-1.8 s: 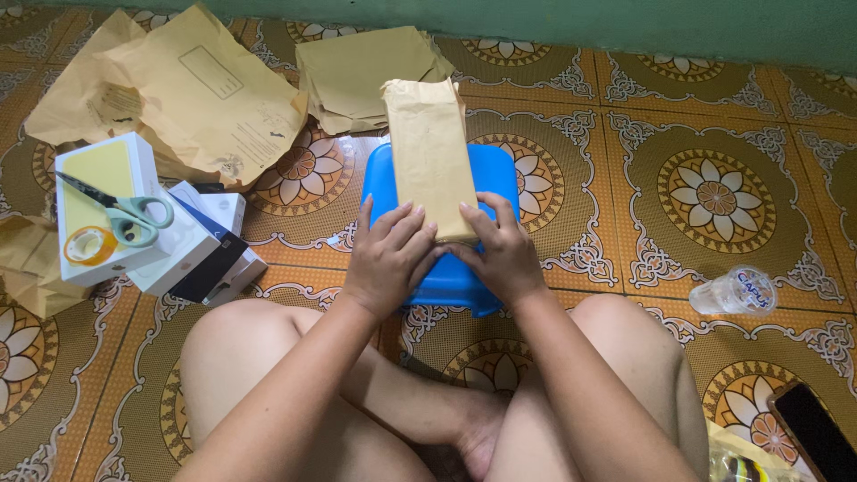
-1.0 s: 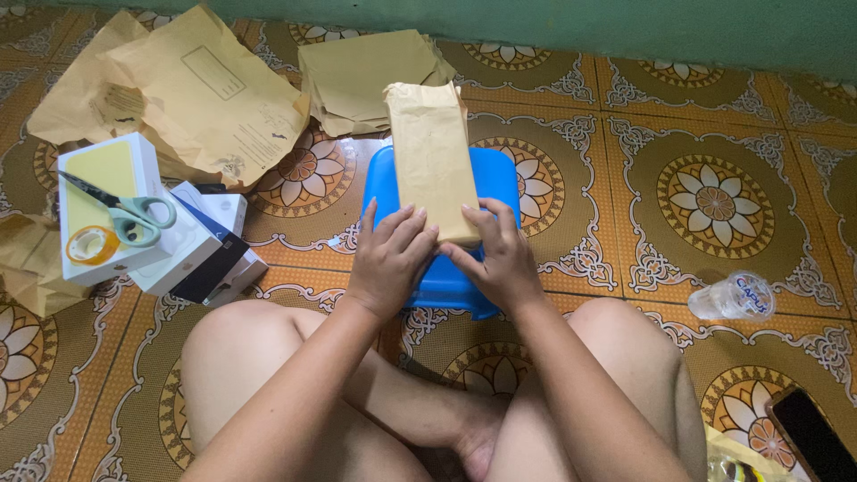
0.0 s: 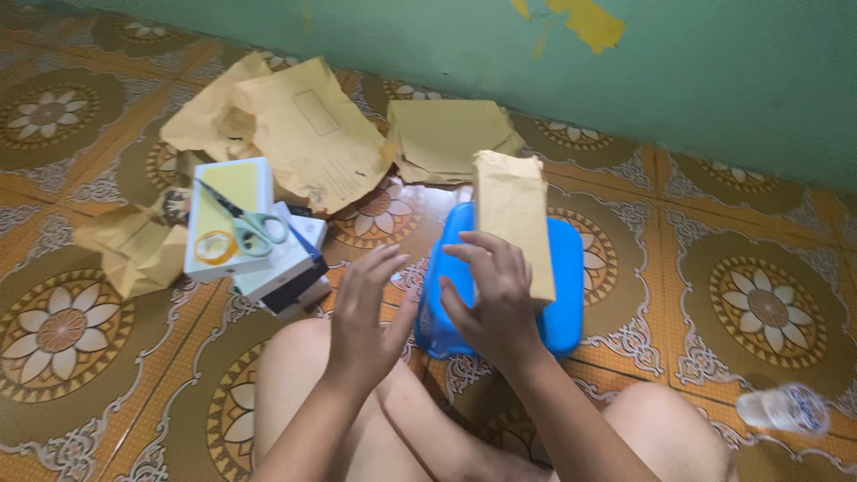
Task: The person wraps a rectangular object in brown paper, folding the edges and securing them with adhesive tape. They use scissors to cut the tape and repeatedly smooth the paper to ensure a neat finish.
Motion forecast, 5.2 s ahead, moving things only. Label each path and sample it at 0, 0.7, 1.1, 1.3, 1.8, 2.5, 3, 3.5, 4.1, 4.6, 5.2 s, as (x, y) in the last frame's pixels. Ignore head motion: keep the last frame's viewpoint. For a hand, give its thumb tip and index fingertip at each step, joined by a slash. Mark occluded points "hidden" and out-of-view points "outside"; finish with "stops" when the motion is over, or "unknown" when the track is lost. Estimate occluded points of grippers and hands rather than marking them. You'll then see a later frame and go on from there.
yellow adhesive tape roll: (214, 246) (214, 246) (214, 246) (217, 256) (206, 247) (264, 242) (272, 243) (283, 255) (277, 273) (287, 273) (286, 277)
left hand: (414, 294)/(401, 256) (230, 266)/(193, 240) (264, 270)/(213, 244) (255, 267)/(211, 247) (260, 268)/(219, 236) (273, 262)/(266, 212) (311, 266)/(301, 236) (279, 259)/(274, 220) (303, 277)/(304, 238) (307, 279)/(299, 250) (315, 272)/(305, 239)
right hand: (445, 282)/(450, 248) (309, 290)/(295, 263) (293, 294)/(278, 271) (297, 294)/(282, 270) (289, 262)/(286, 240) (314, 261)/(315, 252) (325, 277)/(325, 260) (340, 282)/(336, 264) (331, 308)/(336, 262) (349, 303)/(362, 278) (349, 304)/(349, 266)

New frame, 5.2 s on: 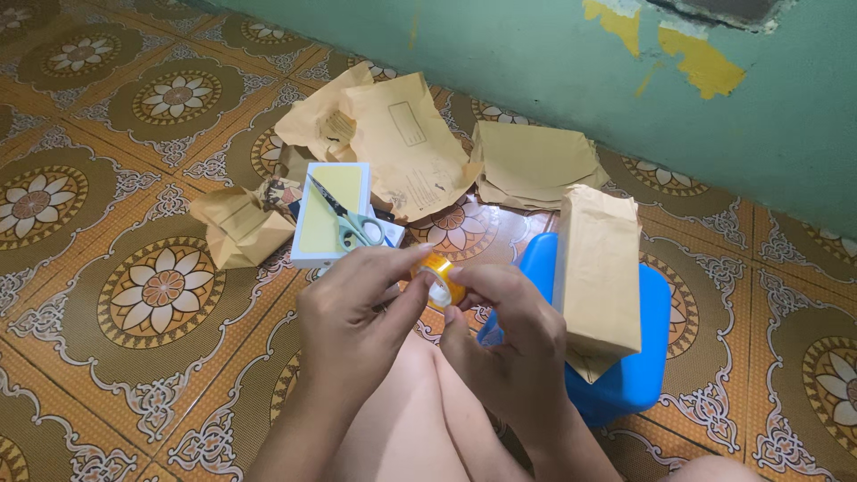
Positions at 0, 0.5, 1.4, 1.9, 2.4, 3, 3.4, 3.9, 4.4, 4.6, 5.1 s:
yellow adhesive tape roll: (441, 281) (444, 287) (439, 291) (434, 296) (433, 300) (434, 312) (430, 285) (454, 268) stops
left hand: (426, 275)/(423, 242) (427, 283)/(428, 255) (425, 283)/(424, 256) (422, 292)/(428, 265) (424, 295)/(433, 266) (421, 308)/(432, 279) (421, 275)/(422, 256) (428, 274)/(426, 256) (437, 273)/(427, 265) (436, 271)/(422, 271) (428, 268)/(423, 233)
right hand: (451, 311)/(463, 274) (457, 313)/(466, 285) (456, 316)/(465, 260) (442, 325)/(451, 287) (456, 320)/(451, 285) (462, 316)/(472, 312) (473, 291)/(480, 266) (456, 301)/(465, 279) (451, 304)/(465, 287) (455, 307)/(464, 289) (458, 300)/(472, 288)

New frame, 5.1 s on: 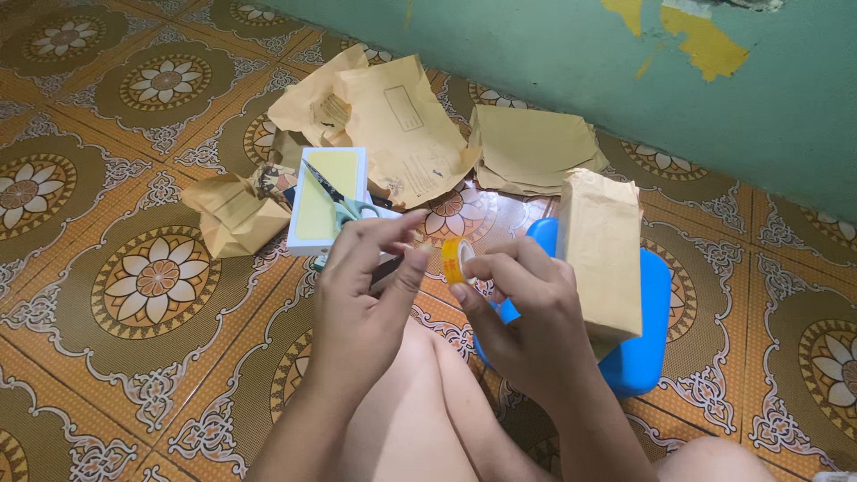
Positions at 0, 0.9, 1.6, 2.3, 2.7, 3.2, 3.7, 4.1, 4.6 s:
yellow adhesive tape roll: (455, 260) (437, 271) (405, 276) (355, 253) (329, 224) (323, 218) (323, 222) (327, 222) (330, 226)
scissors with mint green handles: (344, 202) (344, 202) (344, 202) (344, 202) (344, 202) (359, 210) (416, 219) (411, 226) (402, 227)
left hand: (423, 256)/(418, 221) (428, 260)/(415, 260) (394, 242)/(383, 249) (363, 264)/(339, 213) (344, 245)/(318, 200) (337, 233)/(315, 192) (337, 239)/(320, 194) (338, 240)/(332, 197) (341, 243)/(337, 198)
right hand: (455, 289)/(468, 276) (440, 298)/(449, 282) (413, 297)/(423, 297) (391, 274)/(381, 266) (380, 235)/(387, 224) (381, 237)/(395, 223) (453, 251)/(448, 236) (446, 256)/(448, 240) (440, 250)/(436, 237)

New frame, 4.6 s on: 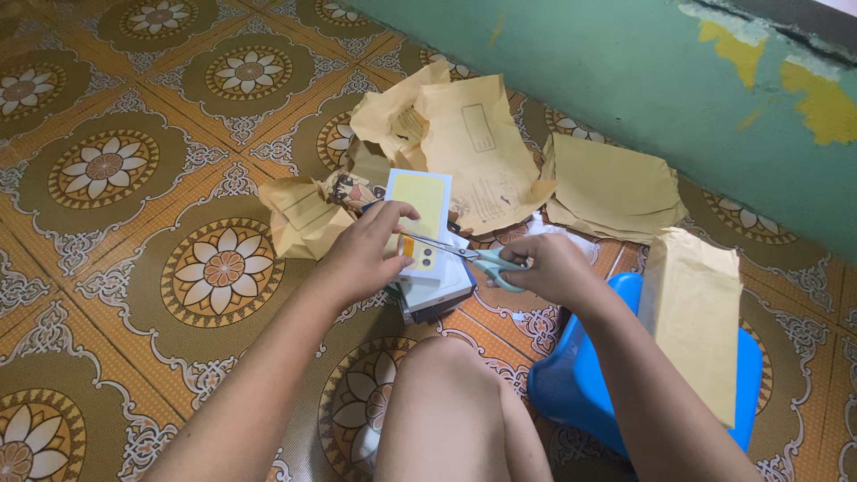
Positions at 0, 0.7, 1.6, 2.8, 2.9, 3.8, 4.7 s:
scissors with mint green handles: (475, 257) (446, 236) (424, 219) (431, 214) stops
left hand: (409, 262)/(412, 217) (405, 260)/(407, 205) (413, 266)/(411, 218) (603, 352)/(610, 285) (619, 362)/(629, 298) (619, 422)/(637, 393) (608, 384)/(624, 377)
right hand: (503, 281)/(500, 267) (457, 258)/(470, 240) (438, 230)/(437, 220) (617, 313)/(609, 304) (635, 325)/(628, 316) (688, 453)/(698, 422) (648, 403)/(696, 363)

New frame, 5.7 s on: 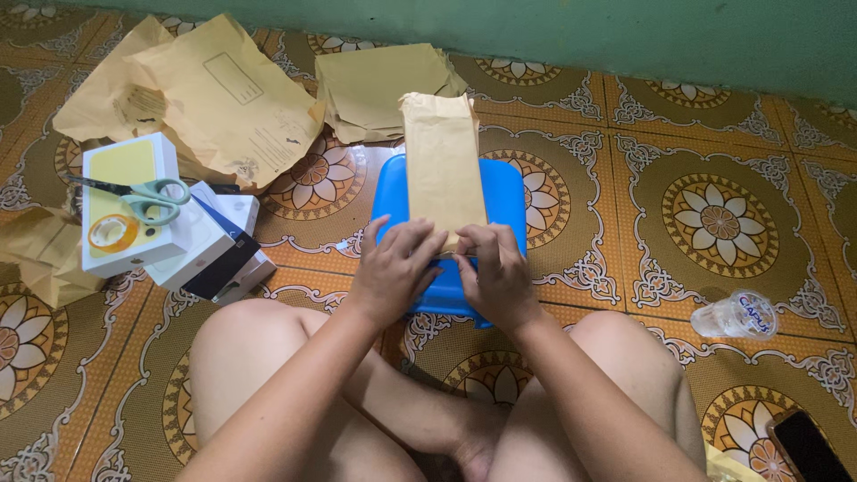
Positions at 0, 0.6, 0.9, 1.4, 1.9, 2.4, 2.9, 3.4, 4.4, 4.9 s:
left hand: (441, 270)/(443, 231) (448, 255)/(444, 232) (443, 252)/(444, 231) stops
right hand: (458, 254)/(463, 230) (460, 252)/(479, 221) (458, 255)/(472, 214) (463, 248)/(478, 212) (467, 251)/(472, 244) (459, 246)/(462, 243) (446, 246)/(459, 244) (444, 244)/(452, 233) (460, 249)/(469, 253) (452, 244)/(454, 236)

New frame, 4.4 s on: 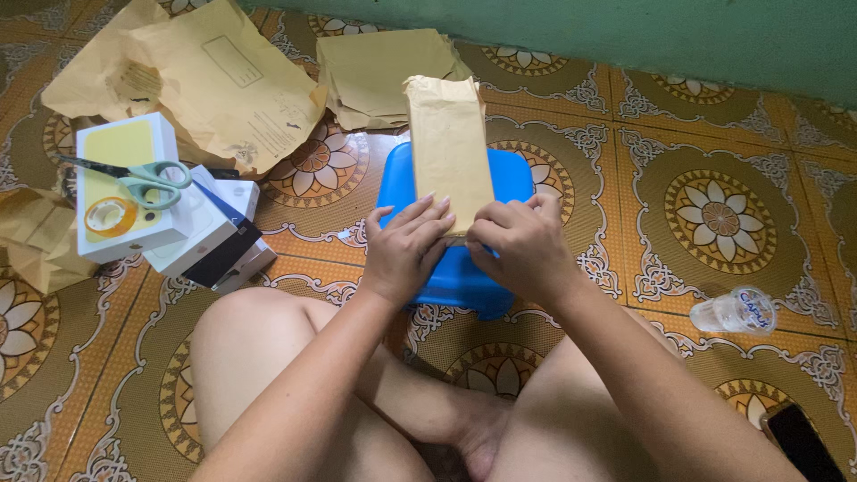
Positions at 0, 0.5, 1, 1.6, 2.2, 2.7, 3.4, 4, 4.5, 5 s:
right hand: (469, 240)/(479, 245) (461, 235)/(464, 226) (461, 235)/(467, 229) (469, 226)/(476, 225) (472, 232)/(473, 229) (463, 233)/(474, 226) (471, 235)/(480, 223) (481, 253)/(460, 220) (480, 258)/(478, 248) (470, 249)/(473, 241)

